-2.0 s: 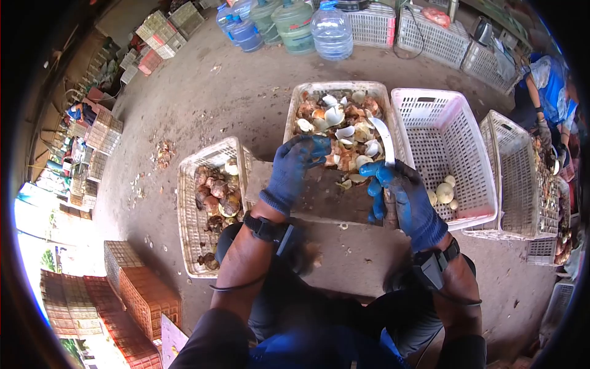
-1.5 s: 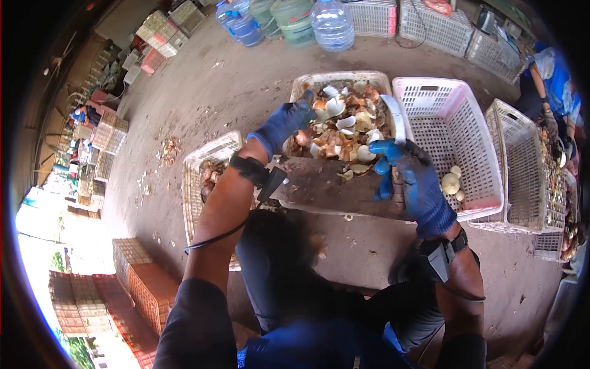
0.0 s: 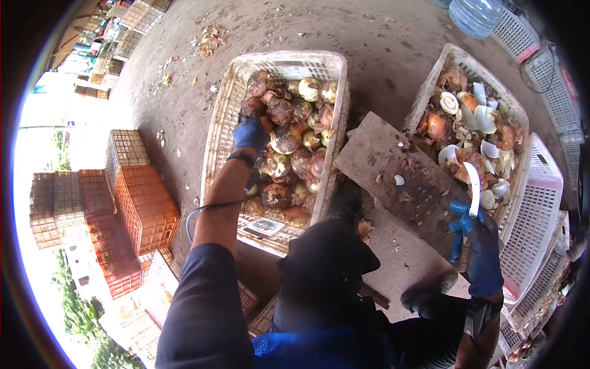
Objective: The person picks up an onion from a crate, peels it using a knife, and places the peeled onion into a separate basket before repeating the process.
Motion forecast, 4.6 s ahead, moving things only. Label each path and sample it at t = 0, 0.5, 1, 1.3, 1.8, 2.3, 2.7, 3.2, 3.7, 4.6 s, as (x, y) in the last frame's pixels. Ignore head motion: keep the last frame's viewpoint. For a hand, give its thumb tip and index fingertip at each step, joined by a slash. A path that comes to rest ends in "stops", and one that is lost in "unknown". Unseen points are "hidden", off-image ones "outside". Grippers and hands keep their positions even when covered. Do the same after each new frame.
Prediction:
curved knife: (473, 214) (481, 230) (526, 311) (520, 325) (513, 322) (497, 318) (500, 314) (505, 321) (508, 309) (514, 300)
golden-orange onion: (262, 125) (264, 129) (531, 293) (519, 306) (509, 307) (488, 301) (492, 289) (500, 291) (506, 277) (519, 261)
left hand: (266, 134)/(256, 116) (264, 145)/(271, 119) (516, 339)/(552, 235) (497, 342)/(542, 263) (483, 343)/(534, 268) (471, 336)/(498, 277) (481, 319)/(504, 262) (489, 310)/(517, 276) (498, 295)/(527, 251) (508, 261)/(546, 243)
right hand: (468, 217)/(459, 209) (476, 236)/(467, 220) (526, 325)/(505, 308) (519, 338)/(501, 325) (513, 337)/(490, 327) (496, 328)/(471, 333) (496, 325)/(470, 334) (504, 333)/(470, 341) (508, 318)/(473, 331) (518, 300)/(486, 319)

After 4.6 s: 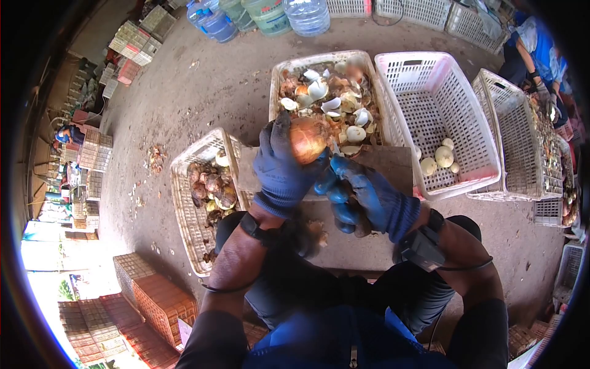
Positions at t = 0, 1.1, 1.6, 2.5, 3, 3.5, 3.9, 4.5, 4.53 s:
curved knife: (336, 159) (340, 155) (359, 128) (347, 136) (354, 119) (381, 93) (347, 123) (340, 142) (339, 142)
golden-orange onion: (308, 139) (311, 136) (310, 132) (321, 156) (332, 153) (335, 166) (334, 161) (326, 177) (326, 178)
left hand: (322, 148)/(287, 113) (323, 145)/(293, 112) (323, 146)/(288, 112) (330, 169)/(314, 139) (341, 171)/(321, 135) (345, 185)/(333, 134) (344, 182)/(328, 123) (310, 142)/(319, 139) (308, 139)/(319, 137)
right hand: (337, 155)/(324, 190) (339, 154)/(330, 189) (345, 140)/(344, 144) (333, 154)/(337, 144) (338, 144)/(336, 138) (363, 104)/(358, 105) (340, 139)/(346, 140) (329, 147)/(332, 166) (329, 147)/(332, 166)

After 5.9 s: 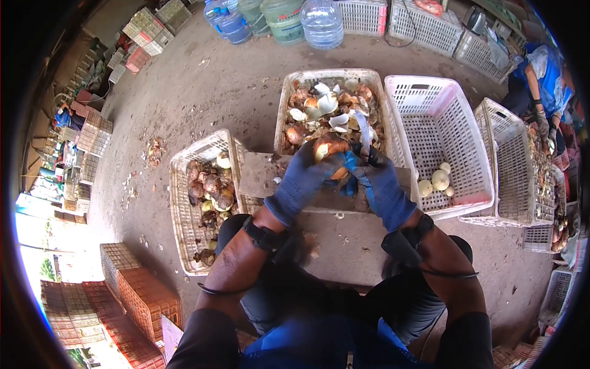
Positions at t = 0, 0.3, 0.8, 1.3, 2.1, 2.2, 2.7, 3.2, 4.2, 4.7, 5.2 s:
curved knife: (365, 152) (355, 156) (348, 176) (346, 178) (342, 175) (344, 176) (362, 182) (375, 200) (357, 196) stops
golden-orange onion: (330, 155) (323, 157) (324, 163) (325, 168) (321, 163) (322, 164) (335, 172) (345, 191) stops
left hand: (337, 155)/(335, 139) (341, 172)/(324, 145) (341, 179)/(323, 152) (344, 182)/(321, 152) (338, 178)/(317, 146) (337, 179)/(320, 150) (346, 187)/(332, 165) (355, 204)/(335, 182) (353, 205)/(332, 183) stops
right hand: (346, 157)/(343, 154) (346, 171)/(344, 159) (354, 192)/(358, 175) (347, 194)/(353, 182) (343, 195)/(351, 180) (344, 196)/(351, 180) (356, 195)/(363, 189) (374, 210)/(379, 207) (356, 210)/(360, 206) (354, 208)/(360, 202) (357, 212)/(362, 211)

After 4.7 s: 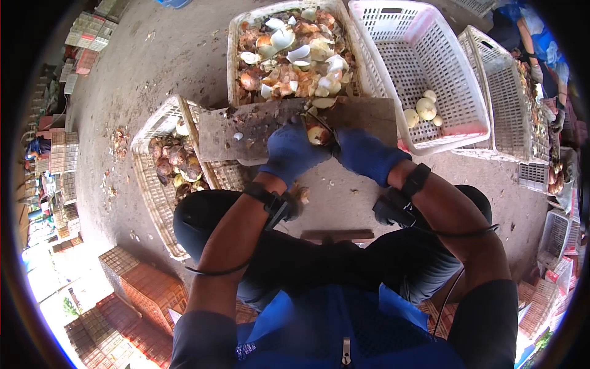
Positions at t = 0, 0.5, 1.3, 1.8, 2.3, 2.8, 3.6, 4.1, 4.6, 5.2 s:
curved knife: (333, 135) (333, 137) (339, 150) (348, 160) (353, 152) (354, 125) (322, 137) (319, 130) (318, 130) (322, 141)
golden-orange onion: (318, 134) (317, 134) (314, 136) (310, 135) (298, 120) (288, 121) (306, 129) stops
left hand: (333, 150)/(298, 126) (330, 151)/(297, 126) (329, 149)/(298, 123) (329, 145)/(299, 125) (321, 138)/(293, 99) (307, 134)/(277, 109) (318, 146)/(295, 132) (318, 141)/(299, 129) (320, 144)/(294, 129) (318, 146)/(289, 129)
right hand: (332, 150)/(339, 141) (336, 154)/(342, 152) (344, 162)/(344, 159) (350, 171)/(352, 167) (355, 167)/(357, 164) (350, 139)/(355, 137) (324, 152)/(331, 145) (317, 143)/(324, 138) (321, 146)/(326, 145) (328, 154)/(329, 153)

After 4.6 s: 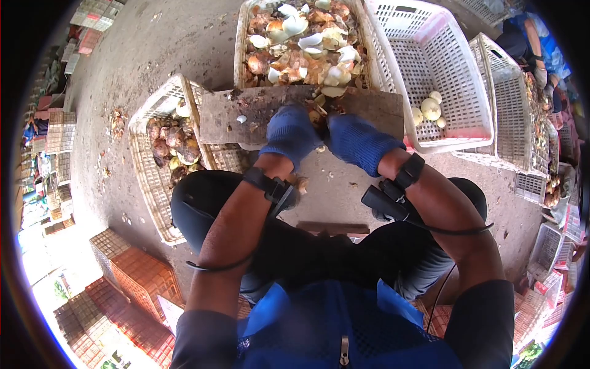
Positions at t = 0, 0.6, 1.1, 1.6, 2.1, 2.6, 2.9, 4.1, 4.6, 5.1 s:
curved knife: (326, 118) (328, 130) (328, 130) (328, 133) (331, 120) (340, 113) (352, 114) (334, 122) (347, 60) (315, 68)
golden-orange onion: (313, 115) (313, 116) (311, 117) (306, 119) (300, 103) (233, 80) (139, 25) hidden hidden hidden
left hand: (327, 133)/(300, 116) (325, 134)/(296, 115) (330, 135)/(294, 113) (323, 133)/(295, 110) (323, 119)/(291, 86) (263, 78)/(236, 66) (187, 6)/(140, 6) (170, 185)/(164, 193) (175, 201)/(171, 207) (185, 218)/(184, 213)
right hand: (328, 135)/(332, 134) (334, 144)/(335, 142) (334, 151)/(338, 150) (334, 150)/(339, 148) (336, 141)/(342, 132) (346, 136)/(352, 126) (349, 125)/(359, 119) (333, 137)/(340, 132) (347, 72)/(345, 65) (317, 81)/(314, 72)

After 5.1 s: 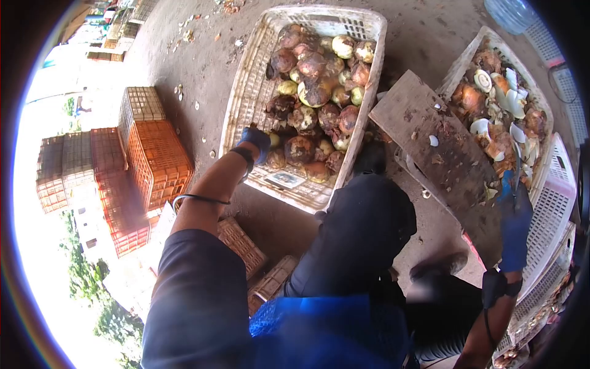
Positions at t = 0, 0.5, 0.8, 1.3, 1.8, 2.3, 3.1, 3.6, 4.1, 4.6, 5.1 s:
curved knife: (515, 177) (509, 179) (505, 179) (500, 166) (511, 177) (544, 246) (555, 239) (557, 257) (531, 235) (496, 245) (481, 237)
dark reddish-brown onion: (312, 65) (312, 65) (312, 65) (308, 57) (336, 56) (544, 146) (555, 232) (546, 241) (517, 215) (493, 222) (484, 217)
left hand: (260, 152)/(261, 145) (260, 152)/(260, 147) (269, 144)/(265, 137) (324, 71)/(314, 50) (320, 43)/(337, 38) unknown
right hand: (508, 189)/(509, 175) (505, 194)/(507, 182) (500, 193)/(504, 185) (495, 183)/(497, 177) (505, 191)/(505, 180) (539, 260)/(532, 241) (548, 246)/(547, 232) (555, 270)/(538, 259) (529, 240)/(518, 238) (492, 253)/(495, 250) (475, 247)/(476, 246)

